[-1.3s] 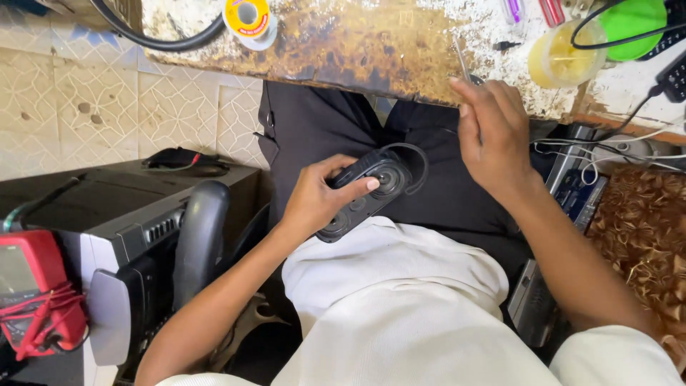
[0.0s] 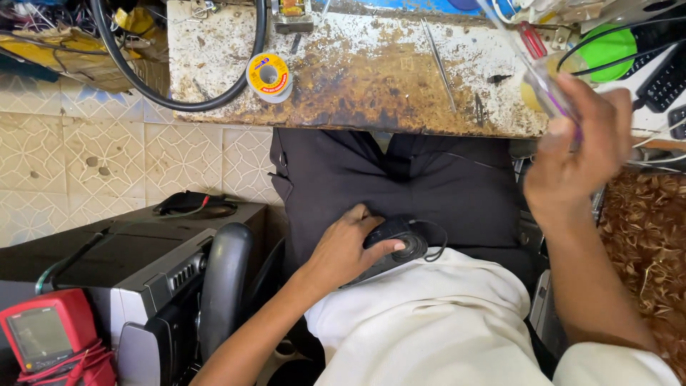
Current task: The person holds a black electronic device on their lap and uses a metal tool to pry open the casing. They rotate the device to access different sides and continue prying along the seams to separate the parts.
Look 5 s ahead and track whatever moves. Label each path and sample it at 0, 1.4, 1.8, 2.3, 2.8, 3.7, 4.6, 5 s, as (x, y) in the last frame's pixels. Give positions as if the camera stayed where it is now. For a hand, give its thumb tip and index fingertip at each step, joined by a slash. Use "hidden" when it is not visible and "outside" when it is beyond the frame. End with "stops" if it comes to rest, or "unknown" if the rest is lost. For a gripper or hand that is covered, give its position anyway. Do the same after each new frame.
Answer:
black portable speaker: (384, 249) (363, 252) (363, 252) (363, 252) (375, 246) (392, 281) (399, 283) (399, 283)
long purple-handled screwdriver: (541, 84) (478, 215) (493, 220) (512, 205) (565, 234) (526, 344) (502, 350) (489, 348)
left hand: (399, 245)/(382, 223) (336, 198)/(337, 182) (336, 203)/(347, 194) (365, 233)/(339, 167) (397, 249)/(371, 229) (404, 269)/(402, 238) (413, 269)/(412, 252) (415, 271)/(412, 253)
right hand: (563, 125)/(561, 80) (539, 220)/(517, 208) (558, 224)/(535, 214) (550, 203)/(549, 189) (603, 256)/(614, 249) (545, 366)/(557, 353) (510, 367)/(533, 360) (490, 370)/(509, 366)

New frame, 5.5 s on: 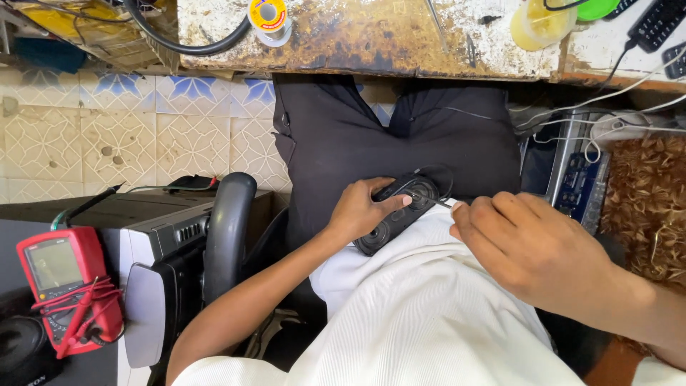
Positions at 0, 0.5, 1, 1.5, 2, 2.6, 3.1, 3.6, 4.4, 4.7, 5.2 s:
long purple-handled screwdriver: (453, 206) (469, 193) (466, 192) (461, 196) (454, 196) (466, 197) (460, 195) (471, 194) (473, 198) (472, 198) (469, 203)
left hand: (409, 198)/(394, 182) (408, 194)/(403, 196) (408, 194)/(394, 185) (407, 196)/(390, 181) stops
right hand: (455, 233)/(466, 210) (476, 200)/(448, 188) (476, 198)/(452, 181) (480, 213)/(450, 200) (482, 203)/(446, 178) (494, 217)/(447, 188) (481, 199)/(468, 182) (486, 208)/(462, 192) (499, 214)/(445, 189) (491, 210)/(462, 197) (497, 225)/(459, 205)

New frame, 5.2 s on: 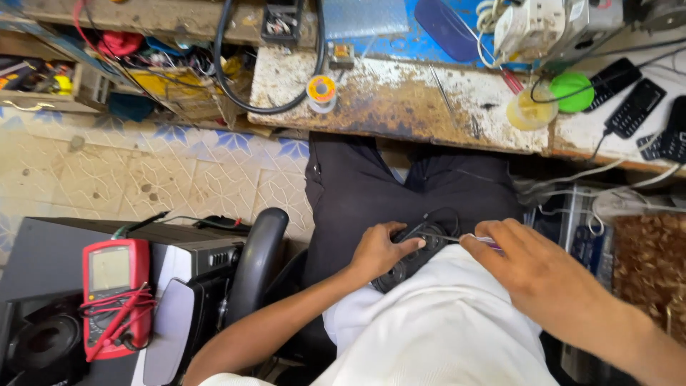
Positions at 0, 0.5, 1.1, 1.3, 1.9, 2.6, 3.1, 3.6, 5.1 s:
black portable speaker: (411, 257) (407, 225) (405, 220) (407, 221) (413, 224) (406, 235) (401, 230) stops
long purple-handled screwdriver: (474, 239) (497, 289) (498, 292) (496, 288) (547, 291) (485, 98) (467, 92) (477, 121) (422, 101)
left hand: (423, 241)/(405, 225) (421, 242)/(403, 210) (415, 240)/(399, 207) (414, 245)/(400, 206) (415, 250)/(407, 213) (405, 237)/(395, 214) (397, 223)/(379, 209) (361, 176)/(369, 169) (341, 166)/(351, 182)
right hand: (498, 259)/(465, 239) (504, 306)/(514, 296) (493, 303)/(504, 286) (492, 298)/(502, 281) (547, 307)/(563, 288) (493, 108)/(501, 101) (478, 93)/(482, 90) (494, 124)/(498, 121) (425, 122)/(422, 101)

